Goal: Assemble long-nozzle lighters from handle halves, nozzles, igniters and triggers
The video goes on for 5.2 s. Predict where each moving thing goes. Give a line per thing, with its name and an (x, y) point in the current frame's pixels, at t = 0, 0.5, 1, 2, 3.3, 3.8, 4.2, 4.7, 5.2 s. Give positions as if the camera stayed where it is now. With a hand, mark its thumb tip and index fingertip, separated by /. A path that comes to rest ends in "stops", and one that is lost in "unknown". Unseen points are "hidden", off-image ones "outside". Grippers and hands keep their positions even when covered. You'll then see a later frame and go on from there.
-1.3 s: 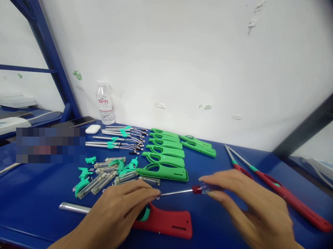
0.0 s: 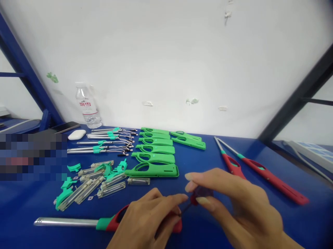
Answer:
small screwdriver with red and clear handle: (193, 201) (189, 199) (191, 199) (189, 195) (190, 197) (187, 195) (187, 195) (188, 197) (185, 195)
red long-nozzle lighter: (122, 219) (145, 215) stops
left hand: (170, 210)/(187, 199) (165, 216)/(176, 205) unknown
right hand: (198, 192)/(183, 179) (188, 195)/(178, 188) (185, 198)/(177, 189) (193, 186)/(178, 171) (185, 195)/(177, 183) (190, 192)/(173, 172) (189, 188)/(173, 166) (191, 188)/(177, 169) (187, 188)/(173, 173)

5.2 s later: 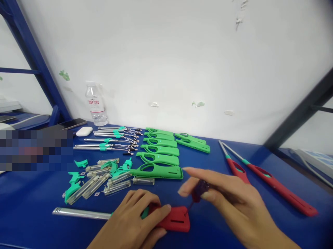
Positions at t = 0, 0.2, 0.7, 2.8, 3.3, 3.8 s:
small screwdriver with red and clear handle: (196, 196) (199, 200) (197, 197) (175, 193) stops
red long-nozzle lighter: (149, 214) (148, 215) (149, 215) (154, 207) (167, 222) (196, 189)
left hand: (158, 221)/(170, 209) (160, 222)/(170, 209) (162, 222)/(171, 209) (138, 213)/(157, 194) unknown
right hand: (196, 190)/(185, 174) (189, 202)/(189, 193) (193, 192)/(190, 190) (179, 190)/(165, 196) outside/(167, 206) (194, 211)/(185, 191)

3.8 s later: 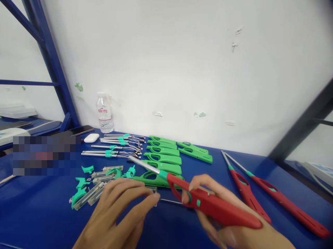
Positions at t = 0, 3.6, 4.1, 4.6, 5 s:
red long-nozzle lighter: (198, 199) (226, 185) stops
green handle half: (197, 156) hidden (181, 226) (181, 226) hidden
green handle half: (197, 154) (186, 168) (183, 186) (174, 217) (176, 210)
right hand: (196, 220)/(187, 201) (195, 166)/(184, 163) (192, 179)/(194, 198) (174, 232)/(185, 239) (169, 237)/(170, 231)

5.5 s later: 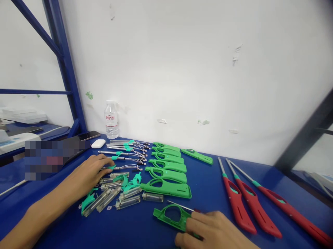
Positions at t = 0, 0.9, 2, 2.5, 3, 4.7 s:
green handle half: (184, 219) (185, 213) stops
metal nozzle with teal collar and wires: (111, 167) (120, 163) (130, 226) (137, 228) (135, 227) (138, 227)
left hand: (112, 168)/(111, 165) (119, 168)/(125, 162) (131, 234)/(135, 234) (135, 225)/(134, 241) (133, 230)/(143, 241) (130, 221)/(129, 235)
right hand: outside/(180, 245) outside/(177, 241) (180, 232)/(191, 240) (180, 232)/(192, 243) (183, 231)/(191, 241) (182, 244)/(191, 244)

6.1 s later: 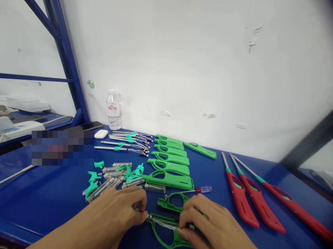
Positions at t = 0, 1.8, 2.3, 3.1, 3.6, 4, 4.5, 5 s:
left hand: (133, 214)/(138, 227) (132, 212)/(143, 227) (133, 210)/(143, 227) (129, 213)/(142, 228) (128, 212)/(143, 229) (129, 212)/(144, 229) (129, 213)/(143, 228) (128, 219)/(146, 231)
right hand: (183, 228)/(183, 230) (187, 216)/(184, 229) (184, 219)/(178, 220) (184, 219)/(177, 217) (179, 238)/(195, 239) (171, 248)/(194, 242) (183, 236)/(196, 240) outside/(197, 244)

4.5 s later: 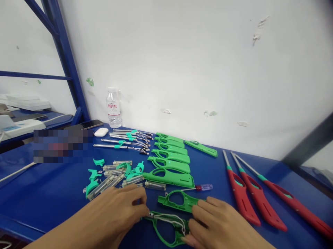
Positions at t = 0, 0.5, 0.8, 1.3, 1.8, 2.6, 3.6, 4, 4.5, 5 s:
metal nozzle with teal collar and wires: (144, 213) (145, 214) (144, 214) (144, 214) (144, 214) (144, 214) (137, 209) (140, 204) (139, 205) (135, 206)
left hand: (129, 210)/(144, 225) (128, 216)/(146, 229) (127, 215)/(146, 226) (129, 213)/(147, 226) (129, 213)/(146, 223) (131, 214)/(146, 225) (124, 222)/(154, 212) (110, 219)/(152, 201) (112, 219)/(149, 201) (134, 214)/(147, 200)
right hand: (183, 234)/(196, 238) outside/(197, 242) (182, 245)/(195, 236) (187, 234)/(195, 229) (188, 224)/(184, 222) (188, 232)/(179, 224) (178, 241)/(180, 237) (186, 232)/(182, 227) (187, 212)/(180, 208) (186, 216)/(176, 206)

